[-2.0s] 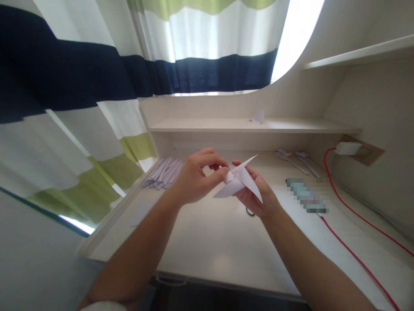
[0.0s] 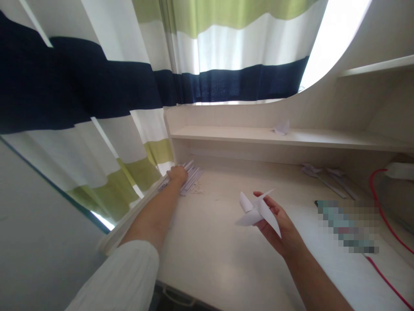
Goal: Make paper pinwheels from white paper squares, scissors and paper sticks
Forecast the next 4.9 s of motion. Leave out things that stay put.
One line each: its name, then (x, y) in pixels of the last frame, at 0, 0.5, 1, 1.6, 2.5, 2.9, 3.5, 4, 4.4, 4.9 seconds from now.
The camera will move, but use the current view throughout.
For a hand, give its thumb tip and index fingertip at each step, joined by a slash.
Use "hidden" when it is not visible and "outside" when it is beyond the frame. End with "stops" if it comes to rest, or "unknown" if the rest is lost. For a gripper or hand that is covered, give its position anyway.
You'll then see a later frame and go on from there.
white paper pinwheel head: (258, 213) (265, 197) (295, 164) (315, 171) (310, 172) (306, 171) (303, 170) stops
rolled white paper stick: hidden (224, 141) (267, 155) (273, 161) (273, 165) stops
right hand: (262, 209)/(255, 195) (269, 195)/(263, 184) (302, 164)/(298, 149) (319, 169)/(323, 149) (309, 172)/(319, 151) (301, 174)/(316, 152) (297, 174)/(322, 152) (299, 171)/(318, 154) stops

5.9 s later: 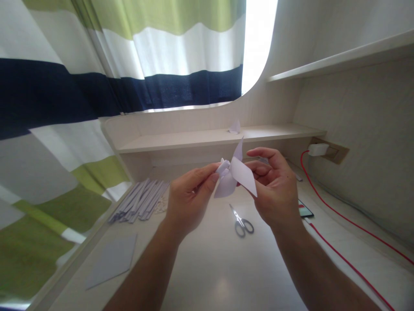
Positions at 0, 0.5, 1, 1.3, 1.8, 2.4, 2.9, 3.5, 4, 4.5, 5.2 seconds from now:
white paper pinwheel head: (235, 173) (235, 176) (232, 179) (230, 180) (230, 178) (233, 185) (234, 193) (233, 195) (233, 192) (233, 187) (230, 185)
rolled white paper stick: (221, 169) (220, 172) (218, 173) (217, 173) (219, 173) (219, 177) (218, 186) (217, 188) (218, 187) (220, 182) (219, 180)
left hand: (218, 176)/(221, 165) (215, 177)/(221, 169) (214, 180)/(221, 172) (214, 178)/(219, 171) (218, 176)/(221, 168) (216, 181)/(221, 173) (215, 186)/(224, 181) (215, 187)/(224, 185) (217, 189)/(224, 184) (219, 184)/(227, 180) (216, 184)/(218, 179)
right hand: (230, 173)/(249, 155) (230, 178)/(253, 163) (226, 182)/(250, 168) (224, 183)/(248, 170) (224, 179)/(248, 173) (230, 188)/(253, 185) (231, 197)/(254, 194) (232, 198)/(256, 199) (233, 194)/(257, 200) (226, 195)/(253, 198) (222, 196)/(252, 190)

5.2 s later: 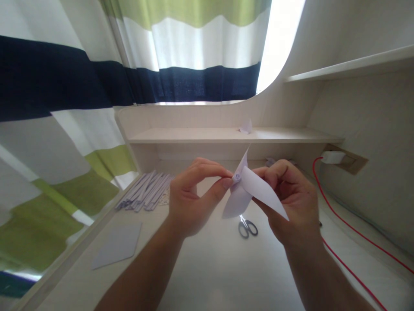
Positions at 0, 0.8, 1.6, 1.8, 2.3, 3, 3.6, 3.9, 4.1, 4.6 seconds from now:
white paper pinwheel head: (246, 185) (244, 184) (257, 162) (256, 162) (227, 149) (234, 161) (272, 158) (267, 158) (263, 158) (263, 162)
rolled white paper stick: (236, 179) (233, 181) (230, 178) (239, 175) (227, 189) (244, 193) (283, 173) (276, 172) (272, 171) (273, 173)
left hand: (232, 182)/(235, 177) (232, 182)/(232, 181) (233, 179)/(228, 175) (237, 187)/(235, 180) (233, 178)/(233, 181) (246, 188)/(246, 190) (233, 196)/(232, 198) (234, 199)/(234, 204) stops
right hand: (238, 195)/(269, 192) (234, 190)/(267, 197) (258, 160)/(274, 170) (259, 159)/(275, 168) (254, 161)/(262, 164) (245, 207)/(248, 218) (283, 184)/(286, 181) unknown

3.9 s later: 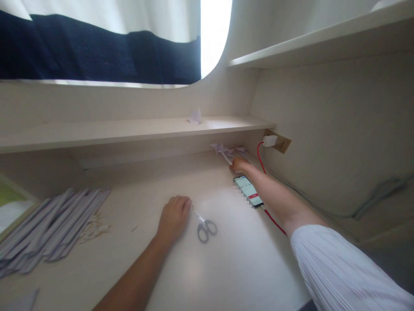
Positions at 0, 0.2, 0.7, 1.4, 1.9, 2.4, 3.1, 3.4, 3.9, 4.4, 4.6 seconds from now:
rolled white paper stick: (229, 160) (226, 160) (227, 162) (228, 170) (228, 170) (228, 170) (228, 170) hidden hidden hidden hidden
white paper square: (19, 302) (19, 302) (19, 302) (19, 302) (34, 301) (43, 293) (67, 246) (175, 202) (195, 174) (185, 177) (188, 179)
left hand: (189, 201)/(190, 205) (188, 201)/(190, 206) (189, 201)/(190, 206) (134, 244)/(134, 235) outside outside outside unknown

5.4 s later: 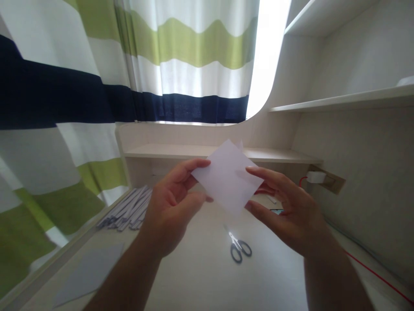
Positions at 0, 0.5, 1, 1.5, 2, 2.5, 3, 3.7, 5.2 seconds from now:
white paper square: (228, 177) (230, 194) (226, 198) (225, 204) (231, 200) (225, 212) (221, 209) (225, 213) (226, 204)
left hand: (211, 192)/(211, 164) (209, 186)/(211, 174) (219, 188)/(215, 201) (228, 200)/(231, 205) (229, 191)/(235, 192) (223, 183)/(225, 190) (214, 174)/(214, 182) (217, 178)/(220, 184) (226, 187)/(236, 192)
right hand: (249, 204)/(248, 171) (249, 210)/(243, 208) (241, 211)/(236, 209) (236, 207)/(233, 211) (243, 198)/(244, 201) (243, 230)/(239, 228) (247, 223)/(239, 221) (246, 213)/(238, 204) (238, 196)/(240, 197)

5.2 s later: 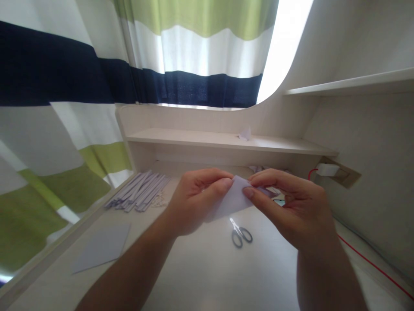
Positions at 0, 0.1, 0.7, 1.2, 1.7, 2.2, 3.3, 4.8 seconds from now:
white paper square: (233, 198) (233, 199) (237, 197) (237, 196) (239, 199) (240, 189) (237, 196) (243, 186)
left hand: (233, 179)/(244, 184) (234, 179)/(246, 185) (235, 183)/(242, 187) (235, 183)/(241, 188) (235, 184)/(244, 189) (229, 180)/(231, 188) (233, 186)/(236, 191) (232, 184)/(233, 187)
right hand: (246, 189)/(248, 190) (246, 190)/(247, 191) (245, 191)/(249, 191) (246, 191)/(251, 191) (247, 188)/(248, 184) (252, 188)/(256, 183) (241, 194)/(241, 196) (244, 185)/(242, 180)

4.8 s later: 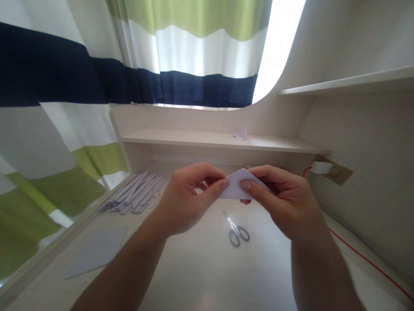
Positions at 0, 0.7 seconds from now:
left hand: (228, 182)/(229, 186) (218, 180)/(219, 184)
right hand: (240, 183)/(238, 179) (229, 189)/(228, 186)

